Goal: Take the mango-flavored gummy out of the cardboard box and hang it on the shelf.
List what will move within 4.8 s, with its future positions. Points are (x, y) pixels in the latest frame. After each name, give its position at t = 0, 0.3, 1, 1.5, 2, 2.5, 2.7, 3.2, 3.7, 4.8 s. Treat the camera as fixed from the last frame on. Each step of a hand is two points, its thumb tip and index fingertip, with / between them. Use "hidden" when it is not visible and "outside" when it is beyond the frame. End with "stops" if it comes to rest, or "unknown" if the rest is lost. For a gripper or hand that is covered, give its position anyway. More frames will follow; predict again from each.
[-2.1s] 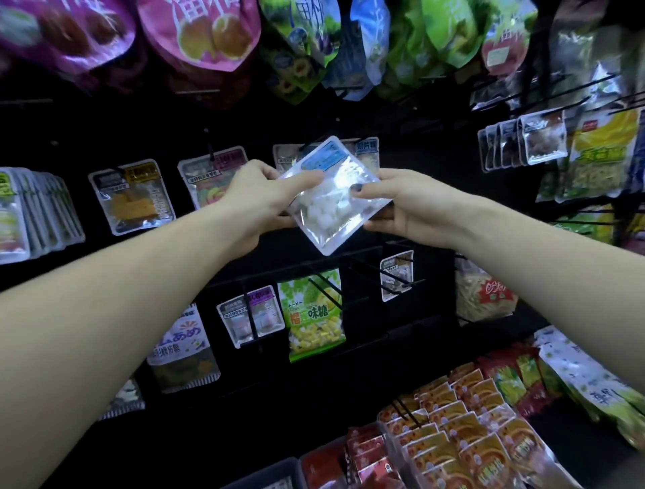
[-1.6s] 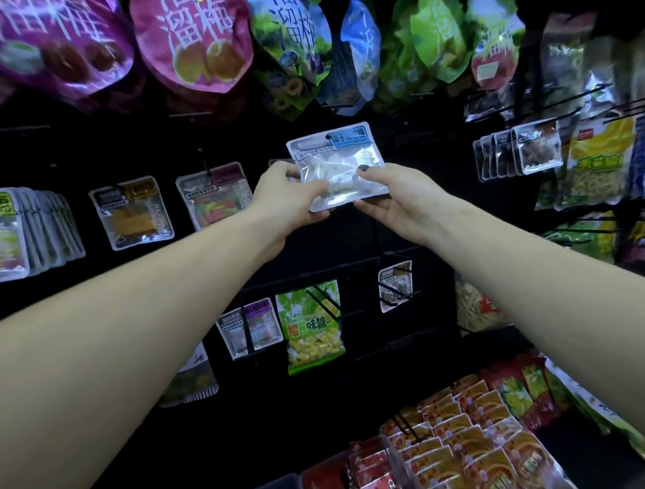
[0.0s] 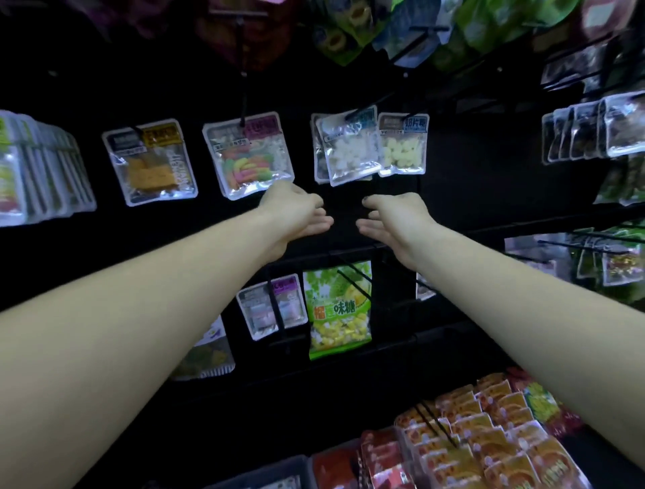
left hand: (318, 202)/(316, 203) (305, 390)/(304, 380) outside outside outside outside outside outside outside outside
right hand: (363, 203)/(374, 208) (355, 354)/(361, 336) outside outside outside outside outside outside outside outside

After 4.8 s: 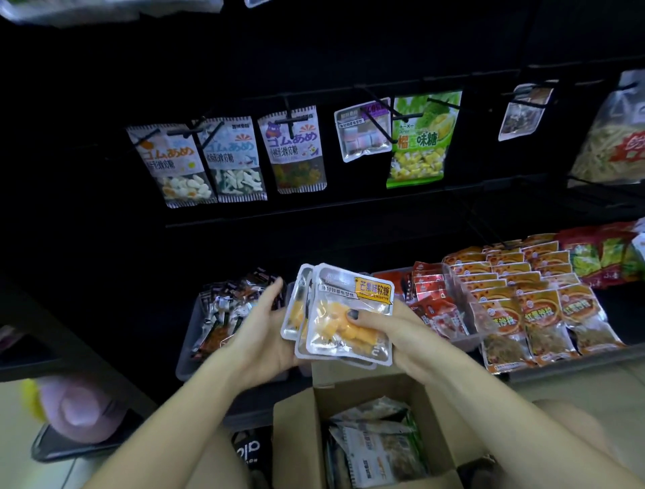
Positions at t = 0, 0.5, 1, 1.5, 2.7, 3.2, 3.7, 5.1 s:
mango gummy pouch: (350, 316) (358, 259) (346, 176) (308, 33) outside outside outside hidden
mango gummy pouch: hidden (301, 236) (229, 133) outside outside outside outside outside
left hand: (289, 285)/(331, 303) (323, 256)/(312, 243) (285, 178)/(277, 168) (195, 73)/(164, 53) (209, 18)/outside (223, 37)/(198, 16) (215, 14)/outside outside
right hand: (348, 316)/(344, 297) (355, 255)/(346, 244) (342, 175)/(333, 162) (313, 49)/(313, 38) outside outside outside/(295, 10) outside

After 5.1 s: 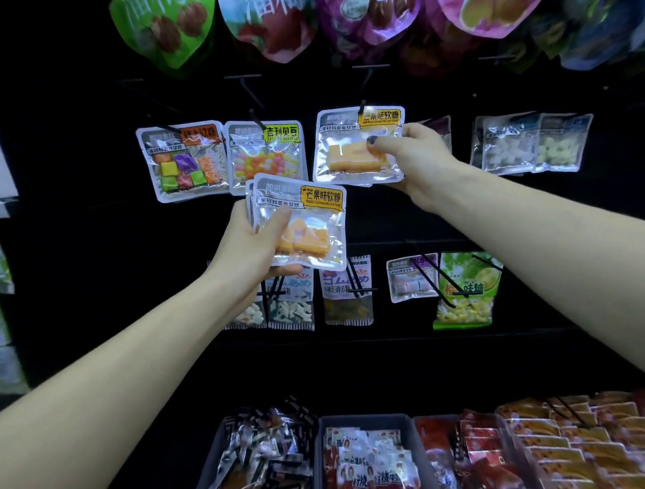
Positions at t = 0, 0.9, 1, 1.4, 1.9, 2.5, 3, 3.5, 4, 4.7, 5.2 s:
mango gummy pouch: (359, 145) (338, 161) (345, 151) (345, 151) (345, 151) hidden hidden hidden hidden hidden hidden
mango gummy pouch: (299, 222) (295, 239) (294, 238) (308, 227) (354, 192) (358, 145) (350, 152) (348, 154) (353, 136) hidden hidden
mango gummy pouch: hidden hidden hidden hidden (288, 207) (298, 209) (307, 230) (322, 230) (341, 187) (363, 140) (355, 151)
left hand: (283, 203)/(273, 198) (278, 220)/(273, 215) (278, 220)/(273, 215) (292, 208)/(284, 212) (297, 197)/(278, 186) (283, 195)/(263, 183) (293, 217)/(285, 212) (308, 219)/(304, 212) (333, 173)/(313, 166) (352, 137)/(351, 136) (333, 151)/(326, 161)
right hand: (360, 144)/(377, 144) (350, 160)/(367, 171) (351, 171)/(368, 183) (332, 215)/(334, 238) (373, 201)/(369, 195) (373, 157)/(370, 150) (358, 155)/(368, 158) (355, 164)/(369, 174) (364, 186)/(359, 188) (387, 147)/(383, 139) (370, 158)/(371, 154)

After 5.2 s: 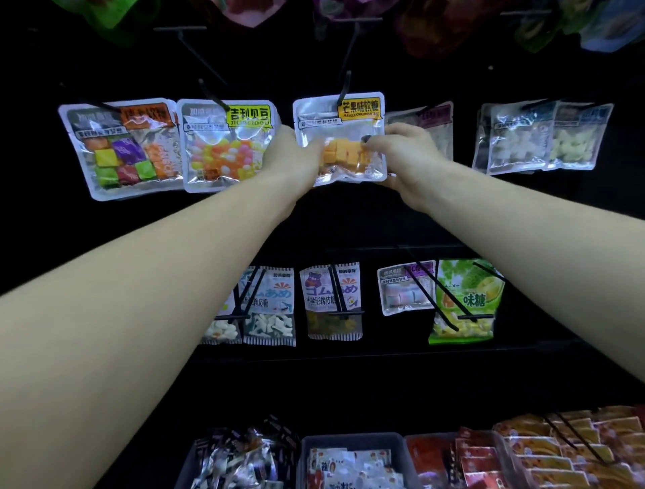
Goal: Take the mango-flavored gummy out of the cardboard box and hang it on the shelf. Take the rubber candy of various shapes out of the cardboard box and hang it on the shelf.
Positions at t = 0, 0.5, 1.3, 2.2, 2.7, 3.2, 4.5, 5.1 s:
left hand: (313, 139)/(305, 152) (305, 161)/(278, 147) outside/(362, 440) outside outside outside outside outside
right hand: (359, 149)/(360, 144) (347, 147)/(361, 159) (422, 444)/(427, 441) outside outside outside outside outside

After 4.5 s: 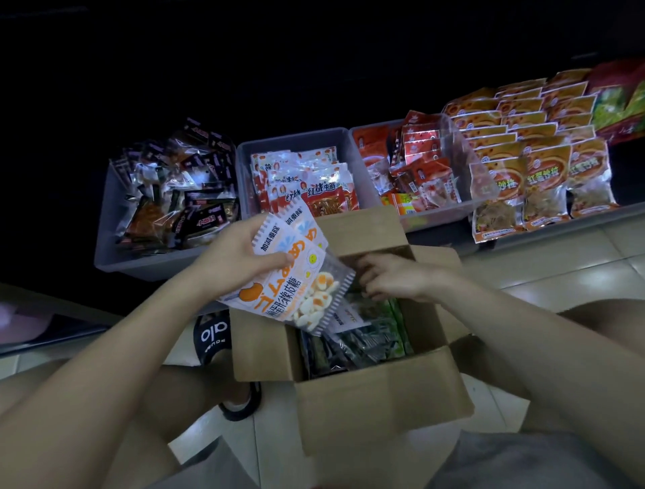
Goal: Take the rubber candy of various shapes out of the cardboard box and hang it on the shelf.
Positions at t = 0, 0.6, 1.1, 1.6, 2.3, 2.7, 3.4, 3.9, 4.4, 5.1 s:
fried-egg gummy bag: hidden hidden (345, 305) (274, 295) outside outside outside outside outside outside
fried-egg gummy bag: (290, 277) (281, 270) (259, 278) (139, 277) outside outside outside outside outside outside
left hand: (290, 259)/(289, 235) (293, 261)/(293, 239) (261, 250)/(239, 243) (143, 222)/(68, 119) outside outside outside outside outside outside
right hand: (365, 292)/(354, 275) (347, 334)/(338, 309) (363, 287)/(354, 285) (336, 204)/(310, 203) outside outside outside outside outside outside

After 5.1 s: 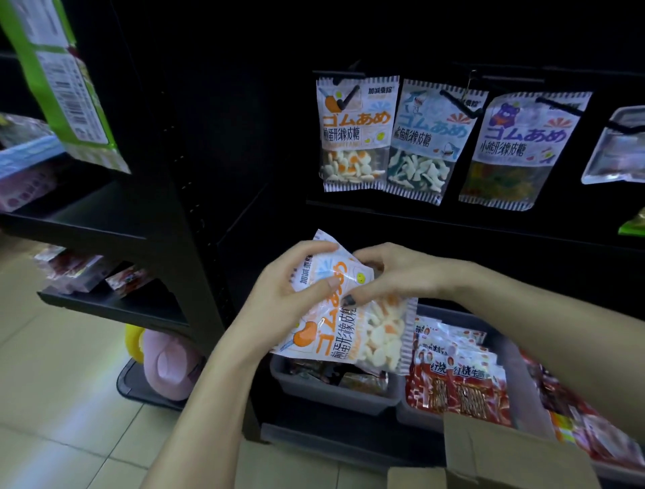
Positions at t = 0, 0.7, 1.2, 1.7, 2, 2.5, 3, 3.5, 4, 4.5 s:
fried-egg gummy bag: (348, 313) (348, 259) (343, 192) (343, 176) (349, 153) (353, 138) (359, 82) stops
fried-egg gummy bag: hidden (284, 258) (297, 288) (302, 275) (302, 284) (318, 268) (324, 234) (344, 184) (331, 186) (333, 184)
left hand: (336, 280)/(338, 252) (300, 236)/(310, 235) (280, 231)/(292, 231) (286, 243)/(294, 247) (290, 250)/(297, 254) (304, 236)/(315, 239) (308, 222)/(300, 218) (328, 218)/(297, 180) (315, 217)/(286, 174) (315, 215)/(284, 170)
right hand: (344, 301)/(339, 284) (353, 231)/(350, 229) (352, 183)/(350, 177) (347, 164)/(347, 162) (354, 147)/(355, 148) (349, 136)/(362, 148) (353, 232)/(347, 228) (363, 203)/(358, 187) (348, 206)/(341, 185) (351, 202)/(344, 184)

